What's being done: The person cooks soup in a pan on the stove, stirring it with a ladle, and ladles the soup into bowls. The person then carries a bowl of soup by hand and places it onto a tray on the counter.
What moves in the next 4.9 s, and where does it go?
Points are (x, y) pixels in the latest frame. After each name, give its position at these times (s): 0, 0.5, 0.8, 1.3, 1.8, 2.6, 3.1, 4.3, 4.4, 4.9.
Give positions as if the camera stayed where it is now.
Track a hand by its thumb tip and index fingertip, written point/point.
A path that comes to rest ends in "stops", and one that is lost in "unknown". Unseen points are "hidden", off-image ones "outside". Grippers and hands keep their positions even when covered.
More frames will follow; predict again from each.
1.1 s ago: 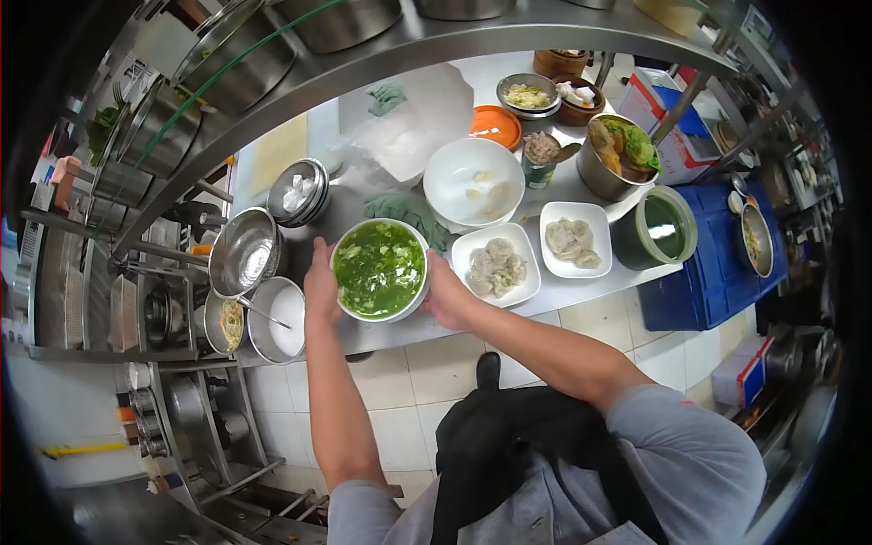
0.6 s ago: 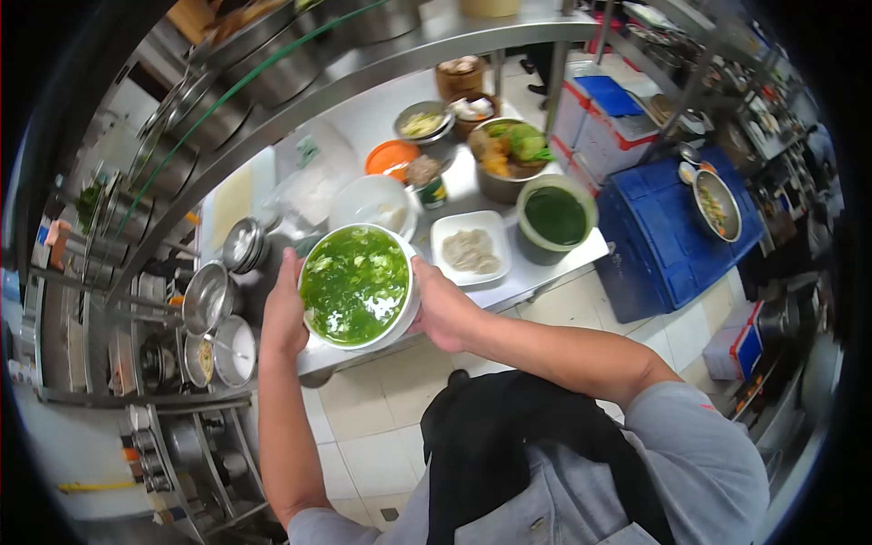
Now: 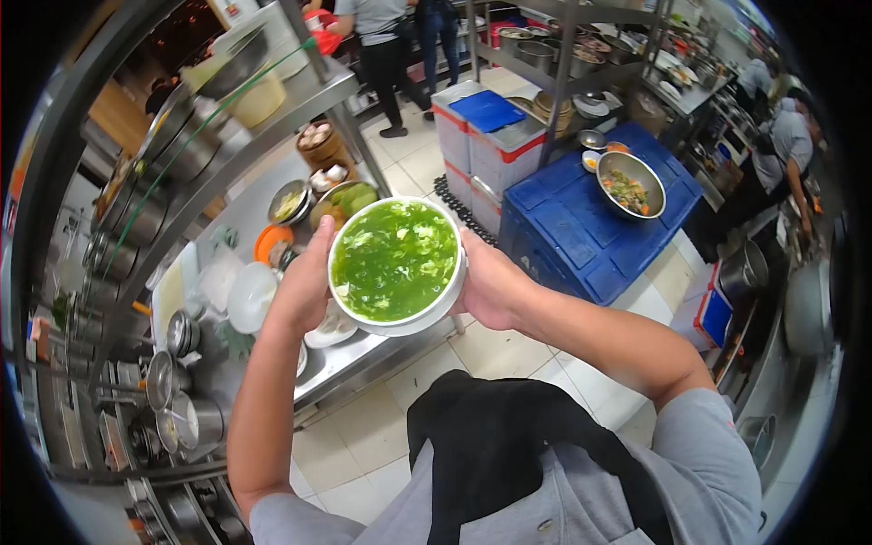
white bowl of green soup: (396, 264) (523, 154) (528, 124) (481, 87) (423, 57) (337, 51) (291, 53) (285, 29) (287, 29) (297, 33)
left hand: (326, 221)/(361, 234) (477, 115)/(484, 143) (486, 96)/(494, 120) (450, 69)/(460, 89) (399, 48)/(407, 65) (319, 52)/(327, 64) (277, 54)/(285, 63) (279, 26)/(284, 32) (282, 25)/(287, 32) (293, 30)/(297, 37)
right hand: (458, 231)/(419, 246) (565, 150)/(535, 158) (558, 122)/(537, 129) (506, 86)/(491, 94) (446, 57)/(434, 64) (352, 43)/(345, 52) (305, 48)/(300, 56) (298, 28)/(293, 33) (300, 28)/(295, 33) (309, 31)/(304, 35)

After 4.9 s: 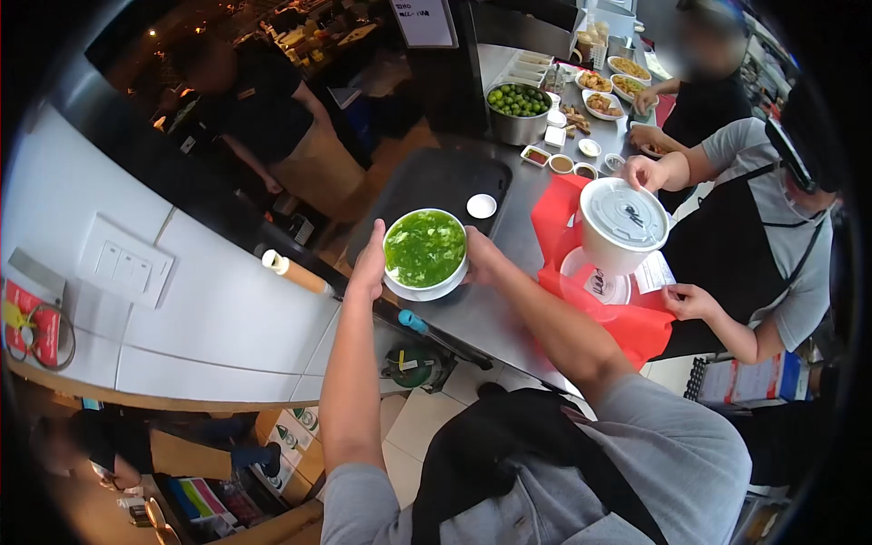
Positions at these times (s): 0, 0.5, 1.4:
left hand: (378, 221)/(399, 235) (385, 214)/(397, 232) (403, 272)/(389, 253)
right hand: (463, 229)/(441, 240) (460, 228)/(441, 237) (451, 270)/(452, 264)

